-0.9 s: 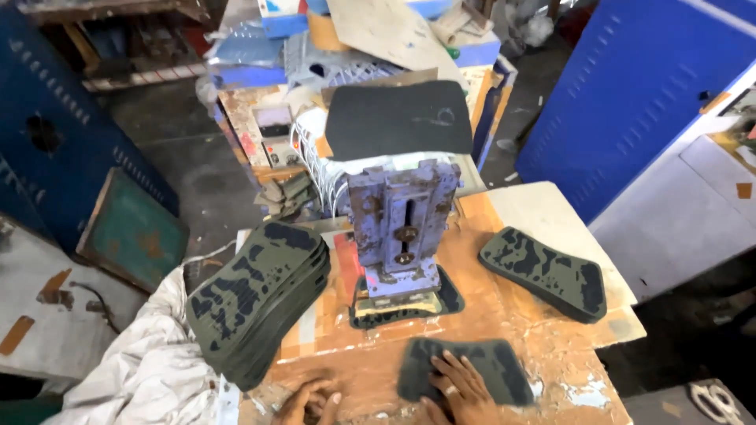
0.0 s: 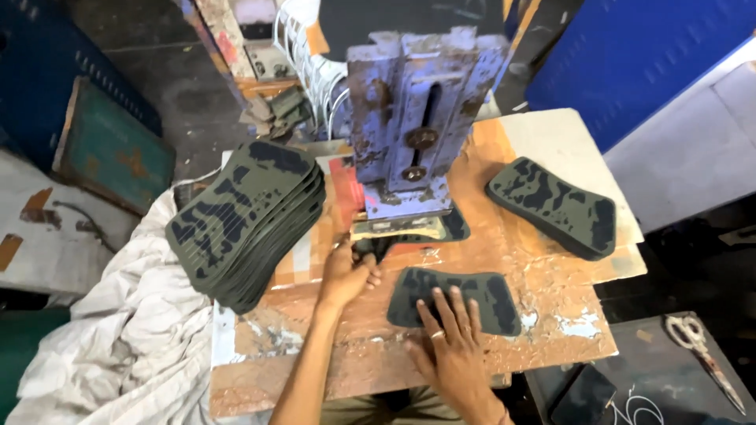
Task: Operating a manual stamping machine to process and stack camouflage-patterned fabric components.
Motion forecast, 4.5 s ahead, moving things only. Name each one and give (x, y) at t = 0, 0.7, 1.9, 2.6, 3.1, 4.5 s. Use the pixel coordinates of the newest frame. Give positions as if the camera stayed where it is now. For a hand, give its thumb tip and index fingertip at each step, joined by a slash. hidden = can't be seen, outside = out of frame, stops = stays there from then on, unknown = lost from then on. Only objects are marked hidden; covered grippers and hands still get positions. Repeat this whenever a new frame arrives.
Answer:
camouflage fabric piece: (409, 237) (319, 319) (234, 192) stops
camouflage fabric piece: (454, 301) (407, 234) (405, 236) (405, 236) (402, 253) (338, 319)
camouflage fabric piece: (553, 203) (553, 203) (546, 189) (451, 298) (448, 303) (442, 302)
left hand: (369, 258)/(366, 241) (281, 331)/(280, 332) (287, 306)/(269, 291) (339, 270)/(317, 243) (356, 283)/(354, 263) (345, 290)/(336, 291)
right hand: (411, 342)/(421, 309) (350, 283)/(364, 238) (529, 221)/(567, 183) (432, 331)/(445, 299) (433, 328)/(442, 300) (437, 194)/(439, 186)

